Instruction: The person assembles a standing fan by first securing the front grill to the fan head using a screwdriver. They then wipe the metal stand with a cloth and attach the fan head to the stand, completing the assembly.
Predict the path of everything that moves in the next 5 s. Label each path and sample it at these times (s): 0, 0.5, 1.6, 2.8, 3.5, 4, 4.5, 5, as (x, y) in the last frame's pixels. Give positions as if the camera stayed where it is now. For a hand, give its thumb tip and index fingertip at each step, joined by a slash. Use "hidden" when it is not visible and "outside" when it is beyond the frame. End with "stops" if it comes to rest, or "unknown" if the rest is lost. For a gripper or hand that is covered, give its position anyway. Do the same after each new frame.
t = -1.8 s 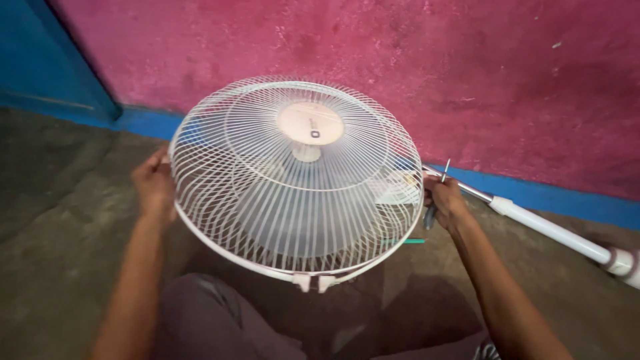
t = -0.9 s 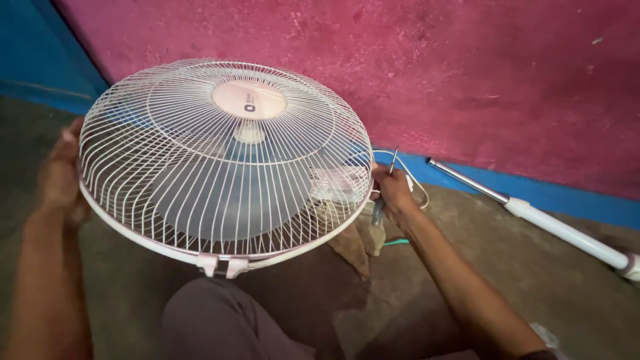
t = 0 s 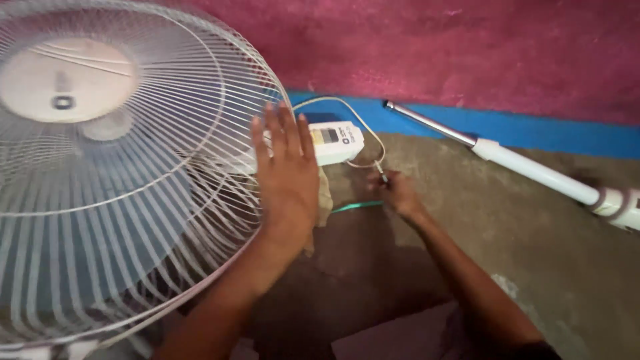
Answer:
white and chrome fan stand pole: (515, 162) (470, 156) (575, 189) (535, 95) (577, 53) (569, 75) (564, 63) (553, 74)
beige cloth: (318, 205) (318, 205) (342, 239) (388, 194) (388, 176) outside outside outside
dark-handled screwdriver: (385, 182) hidden hidden hidden hidden outside stops
left hand: (305, 162)/(298, 115) (291, 166)/(291, 139) (336, 285)/(328, 255) (548, 107)/outside (577, 85)/outside (635, 69)/outside outside (596, 66)/(577, 26)
right hand: (373, 183)/(373, 178) (434, 142)/(432, 128) (539, 202)/(527, 164) (437, 232)/(447, 210) (480, 199)/(638, 121) unknown

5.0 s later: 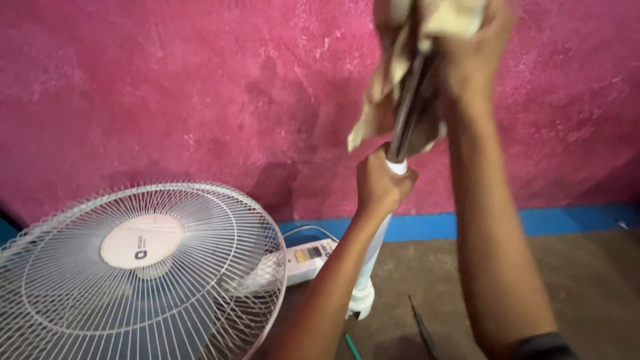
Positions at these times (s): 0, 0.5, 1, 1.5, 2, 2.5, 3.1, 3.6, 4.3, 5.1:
white and chrome fan stand pole: (394, 175) (397, 181) (402, 179) (398, 171) (396, 173) (392, 178) (397, 168) (392, 170) (397, 180) (357, 182)
beige cloth: (415, 55) (423, 56) (431, 31) (402, 124) (397, 161) (389, 203) (392, 193) (395, 201) (375, 247) (375, 273)
left hand: (413, 168)/(403, 153) (413, 176)/(402, 166) (415, 178)/(404, 170) (418, 173)/(408, 152) (408, 190)/(389, 175) (398, 214)/(387, 198) (396, 210)/(394, 195) (389, 219)/(383, 201) (374, 257)/(355, 214) (379, 206)/(370, 212)
right hand: (433, 6)/(441, 8) (447, 23)/(459, 5) outside (408, 122)/(419, 108) (409, 161)/(413, 162) (383, 200)/(396, 183) (376, 195)/(398, 179) (379, 198)/(400, 176) (364, 247)/(368, 227) (365, 285)/(367, 250)

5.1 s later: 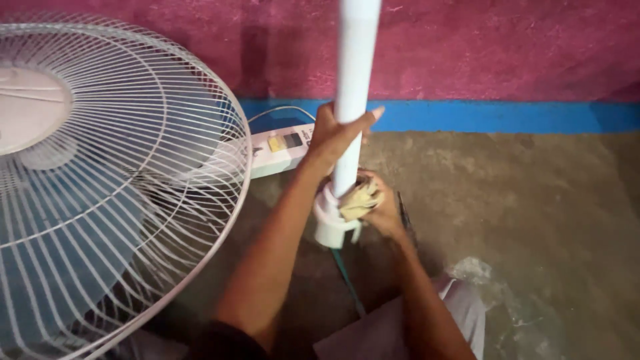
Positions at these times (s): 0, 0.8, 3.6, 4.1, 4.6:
white and chrome fan stand pole: (354, 80) (361, 159) (560, 121) (577, 182) (613, 163)
beige cloth: (360, 200) (398, 306) hidden hidden hidden
left hand: (380, 117)/(366, 125) (390, 151)/(385, 134) unknown
right hand: (347, 213)/(354, 174) (365, 289)/(371, 218) unknown

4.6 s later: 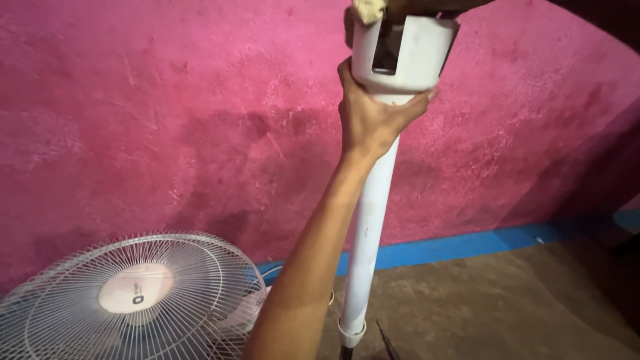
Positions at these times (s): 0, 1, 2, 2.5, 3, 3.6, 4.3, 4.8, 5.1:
white and chrome fan stand pole: (370, 225) (374, 220) (365, 235) (367, 242) (366, 238) (355, 238) (356, 242) (358, 223) (353, 235)
beige cloth: (370, 12) (367, 28) (355, 25) (354, 34) (351, 59) (409, 16) (371, 153) (378, 149) (372, 203)
left hand: (432, 96)/(362, 54) (424, 109)/(360, 71) (422, 90)/(357, 46) (422, 97)/(354, 58) (405, 145)/(352, 100) (383, 132)/(332, 112) (353, 134)/(323, 121) (385, 123)/(356, 91) (381, 179)/(357, 154)
right hand: (367, 77)/(360, 74) (384, 54)/(364, 60) (372, 57)/(358, 63) (374, 61)/(357, 69) (355, 85)/(344, 75) outside (373, 148)/(366, 134) (360, 159)/(385, 116) (350, 213)/(368, 174)

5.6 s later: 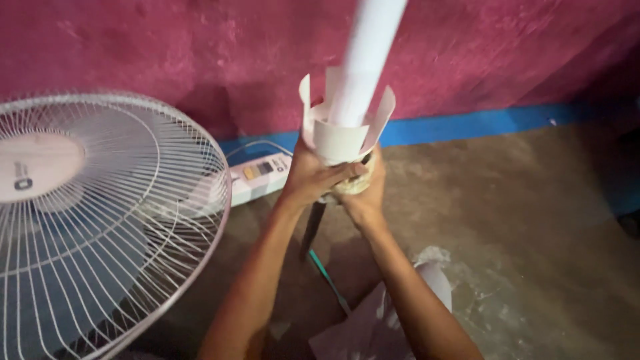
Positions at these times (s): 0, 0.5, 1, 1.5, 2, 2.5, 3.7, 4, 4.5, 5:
white fan head with wire grille and control column: (85, 222) (85, 222) (85, 222) (85, 222) (85, 222) (85, 222) (129, 195) (129, 195) (136, 191) (153, 184)
white and chrome fan stand pole: (342, 140) (377, 134) (372, 151) (368, 136) (376, 131) (386, 114) (381, 119) (381, 119) (382, 116) (386, 118)
beige cloth: (353, 180) (382, 151) (389, 165) (334, 182) (303, 224) (305, 180) stops
left hand: (361, 174)/(345, 129) (306, 237)/(285, 219) (309, 222)/(302, 212) (310, 184)/(309, 177) (310, 163)/(311, 157) (320, 138)/(318, 119) (284, 170)/(281, 136) stops
right hand: (325, 177)/(356, 134) (377, 148)/(380, 139) (379, 155)/(369, 153) (326, 192)/(328, 178) (323, 219)/(312, 202) (338, 136)/(329, 124) (333, 146)/(328, 141) (335, 146)/(328, 139) (335, 141)/(329, 134) (340, 143)/(332, 135)

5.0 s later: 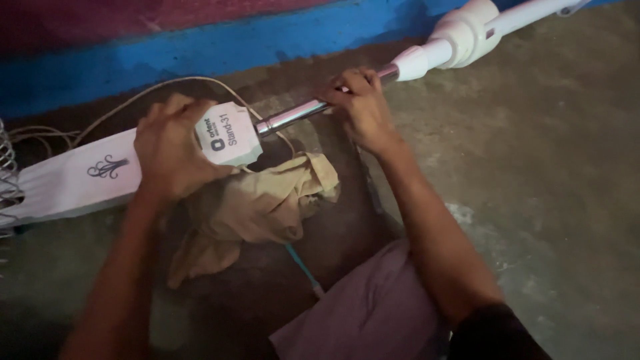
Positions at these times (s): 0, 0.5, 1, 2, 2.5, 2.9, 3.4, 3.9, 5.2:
white fan head with wire grille and control column: (35, 190) (32, 196) (2, 211) outside outside outside outside outside outside
white and chrome fan stand pole: (425, 58) (422, 60) (412, 67) (405, 64) (405, 65) (408, 63) (399, 65) (396, 67) (420, 102)
beige cloth: (262, 208) (262, 208) (262, 208) (262, 208) (262, 208) (262, 208) (262, 208) (301, 266) (297, 261)
left hand: (231, 172)/(214, 107) (231, 172)/(212, 107) (230, 172)/(215, 114) (232, 179)/(215, 122) (248, 176)/(220, 126) (248, 178)/(224, 134) (240, 177)/(225, 128) (300, 246)/(296, 213) (241, 186)/(219, 144)
right hand: (334, 107)/(319, 94) (333, 111)/(316, 96) (334, 113)/(313, 100) (336, 118)/(313, 104) (307, 134)/(310, 107) (305, 139)/(326, 115) (287, 145)/(282, 122) (294, 143)/(283, 116) (322, 152)/(332, 136)

